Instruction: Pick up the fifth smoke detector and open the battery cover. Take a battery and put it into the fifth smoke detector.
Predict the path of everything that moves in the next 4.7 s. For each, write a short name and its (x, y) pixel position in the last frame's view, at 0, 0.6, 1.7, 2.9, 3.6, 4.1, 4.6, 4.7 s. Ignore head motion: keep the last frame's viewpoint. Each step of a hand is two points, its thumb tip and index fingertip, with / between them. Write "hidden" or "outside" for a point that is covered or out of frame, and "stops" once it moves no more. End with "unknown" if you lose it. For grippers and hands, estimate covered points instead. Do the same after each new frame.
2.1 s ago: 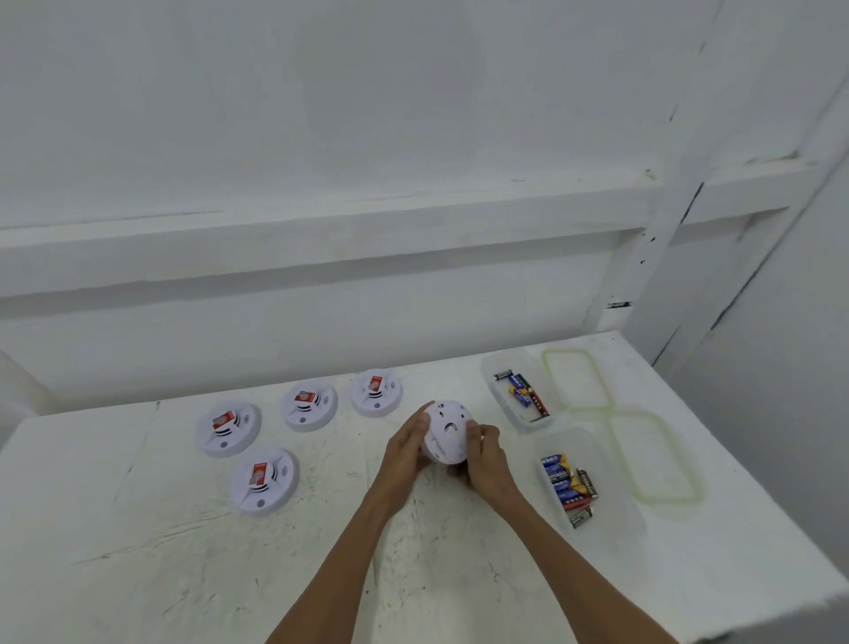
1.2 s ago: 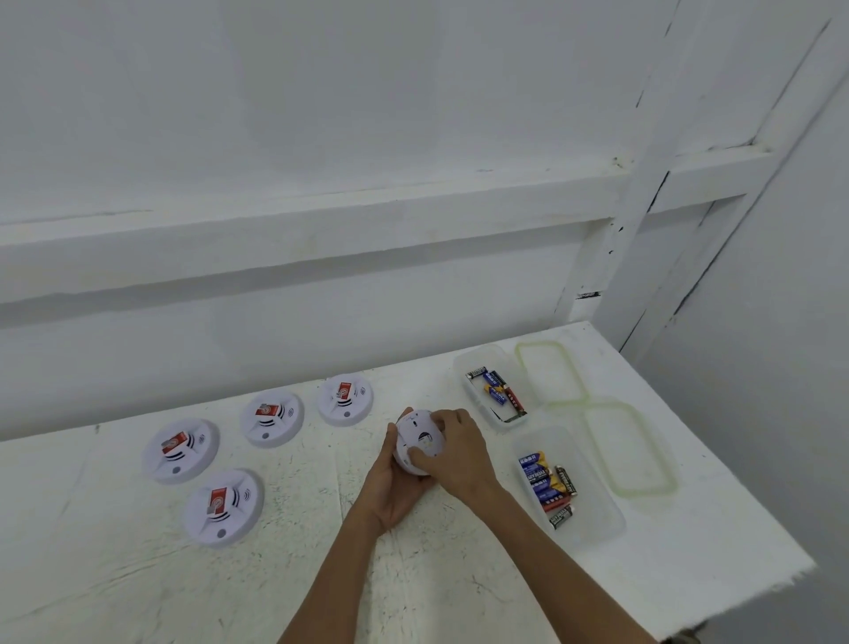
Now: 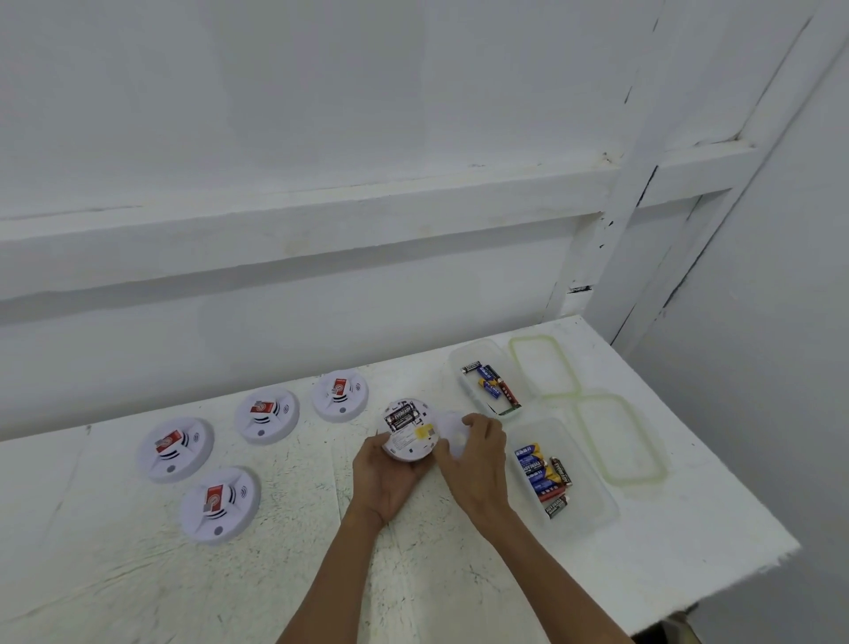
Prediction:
white round smoke detector: (409, 429) (419, 433) (416, 436) (425, 439) (424, 440) stops
white plastic battery cover: (452, 430) hidden hidden (459, 464) stops
black AA battery: (399, 414) (415, 414) (436, 435) (547, 432) hidden hidden hidden hidden
black AA battery: (403, 421) (416, 422) (429, 434) stops
right hand: (441, 441)/(464, 422) (448, 437)/(449, 410) (435, 427)/(440, 414) (534, 438)/(539, 433) (449, 435)/(451, 423) (434, 451)/(438, 444) (437, 465)/(423, 448) (437, 463)/(429, 452)

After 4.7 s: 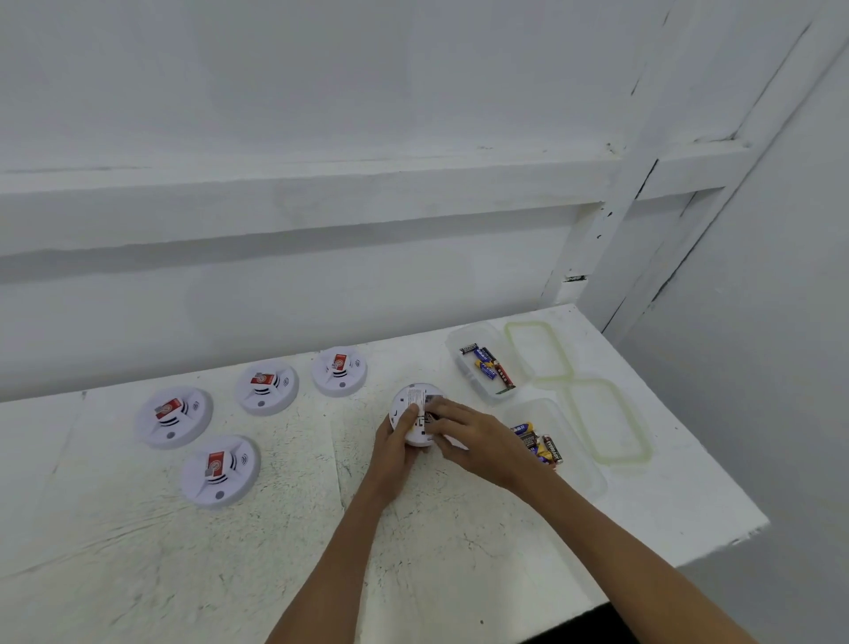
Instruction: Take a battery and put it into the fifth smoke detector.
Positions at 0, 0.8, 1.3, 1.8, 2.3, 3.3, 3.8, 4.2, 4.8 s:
black AA battery: (430, 414) (540, 426) hidden hidden hidden hidden hidden hidden hidden
blue and yellow AA battery: hidden hidden hidden hidden (482, 337) (431, 410) (444, 415) stops
right hand: (436, 435)/(428, 425) (529, 414)/(539, 429) (507, 374)/(504, 377) (489, 367)/(496, 360) (477, 345)/(482, 334) (442, 423)/(441, 396) (490, 354)/(489, 357) (495, 361)/(499, 363) (484, 360)/(492, 365)

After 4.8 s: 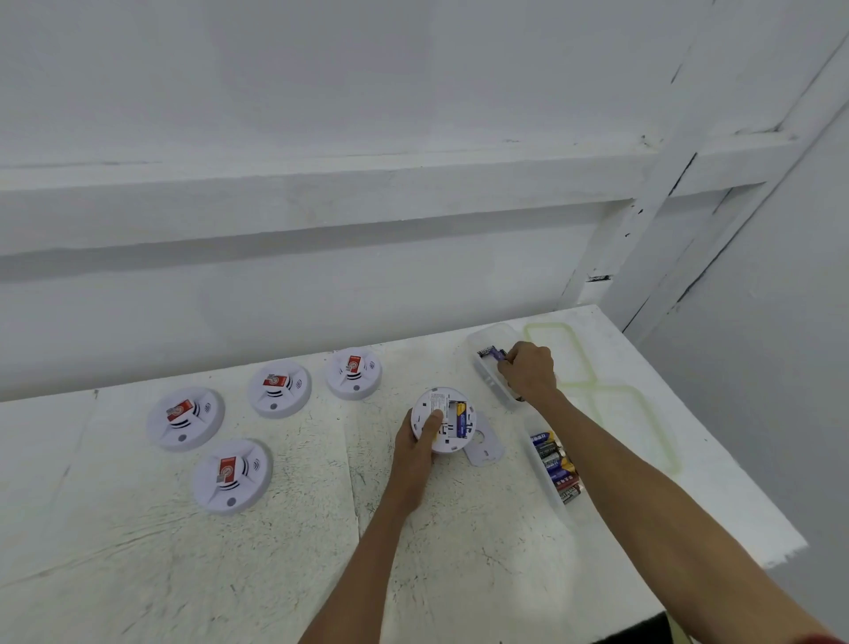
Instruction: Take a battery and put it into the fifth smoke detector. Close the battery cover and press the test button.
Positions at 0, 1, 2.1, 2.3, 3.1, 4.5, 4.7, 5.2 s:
white plastic battery cover: (484, 442) (484, 442) (470, 428) (471, 430) (449, 407) (443, 412) (442, 413) (457, 406)
blue and yellow AA battery: (500, 355) (472, 433) (439, 420) (440, 418) hidden hidden hidden hidden
left hand: (436, 414)/(438, 399) (432, 414)/(435, 400) (424, 428)/(415, 408) (418, 428)/(413, 415) (399, 407)/(423, 399) (416, 411)/(429, 413) (418, 410)/(431, 415) (423, 418)/(437, 405)
right hand: (503, 364)/(512, 369) (452, 436)/(448, 425) (462, 441)/(472, 414) (461, 444)/(480, 413) (434, 421)/(456, 382) (435, 447)/(460, 401) (432, 449)/(459, 402) (438, 424)/(458, 416)

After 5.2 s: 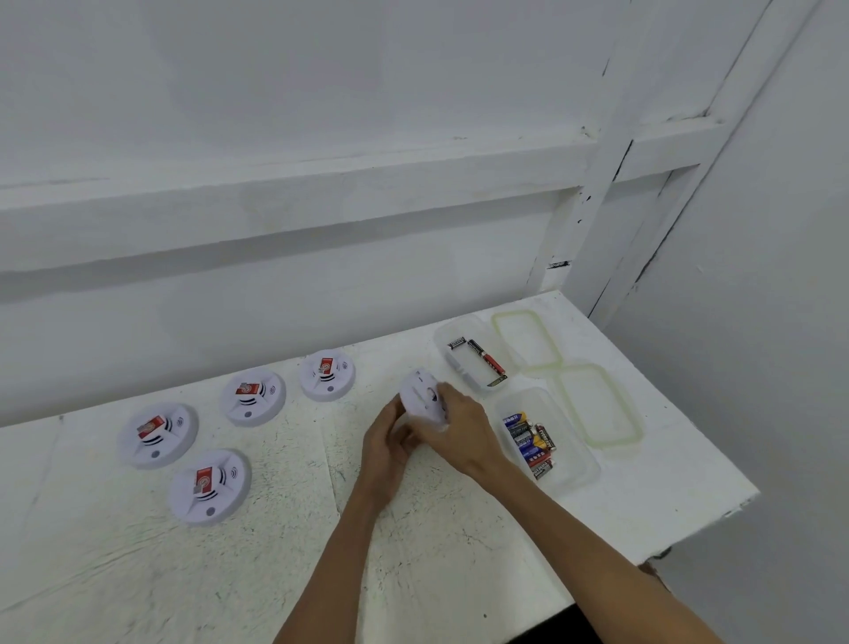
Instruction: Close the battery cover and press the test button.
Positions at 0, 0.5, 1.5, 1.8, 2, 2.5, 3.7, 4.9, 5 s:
left hand: (397, 411)/(411, 397) (418, 409)/(420, 393) (438, 426)/(407, 380) (432, 432)/(409, 390) (432, 433)/(411, 392) (437, 433)/(410, 392) (406, 414)/(407, 399) stops
right hand: (411, 414)/(431, 405) (449, 397)/(452, 393) (441, 403)/(427, 416) (439, 399)/(421, 416) stops

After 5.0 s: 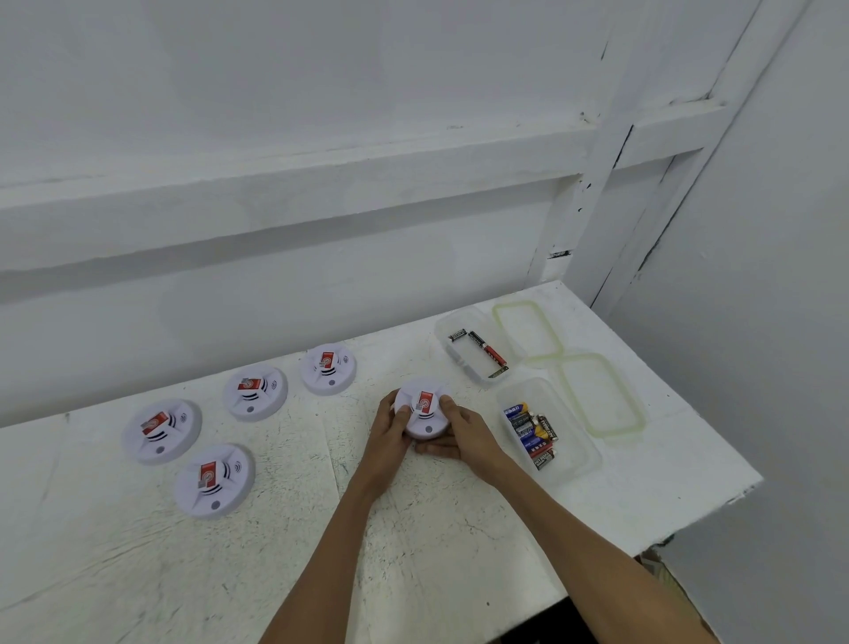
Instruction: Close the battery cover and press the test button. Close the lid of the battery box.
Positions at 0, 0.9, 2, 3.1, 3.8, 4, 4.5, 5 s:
white round smoke detector: (423, 406) (424, 406) (391, 408) (322, 438) (323, 437) (348, 424) stops
left hand: (406, 405)/(410, 390) (407, 405)/(411, 389) (376, 406)/(376, 392) (294, 443)/(284, 426) (309, 433)/(295, 409) (345, 407)/(337, 378) (452, 346)/(439, 324) (450, 348)/(431, 325)
right hand: (441, 398)/(423, 414) (442, 398)/(424, 414) (412, 394)/(412, 412) (340, 421)/(351, 433) (376, 414)/(373, 421) (403, 376)/(401, 385) (522, 308)/(521, 310) (528, 339)/(558, 324)

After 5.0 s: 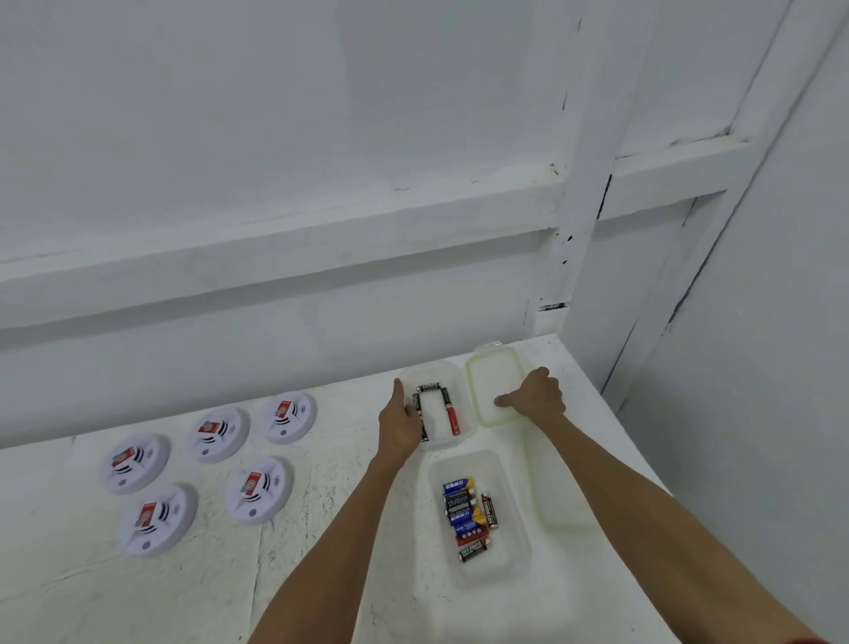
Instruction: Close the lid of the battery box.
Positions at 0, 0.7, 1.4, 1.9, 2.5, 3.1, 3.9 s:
small clear lid with green rim: (495, 385) (436, 379) (435, 389) stops
left hand: (402, 407)/(390, 381) (405, 384)/(426, 389) (413, 396)/(394, 377) (412, 406)/(412, 392) (423, 405)/(424, 389) (443, 377)/(416, 354) (415, 406)/(392, 398)
right hand: (494, 403)/(534, 387) (413, 424)/(426, 385) (440, 396)/(466, 377) (442, 397)/(461, 393) (454, 392)/(461, 393) (444, 444)/(455, 354) (482, 405)/(512, 392)

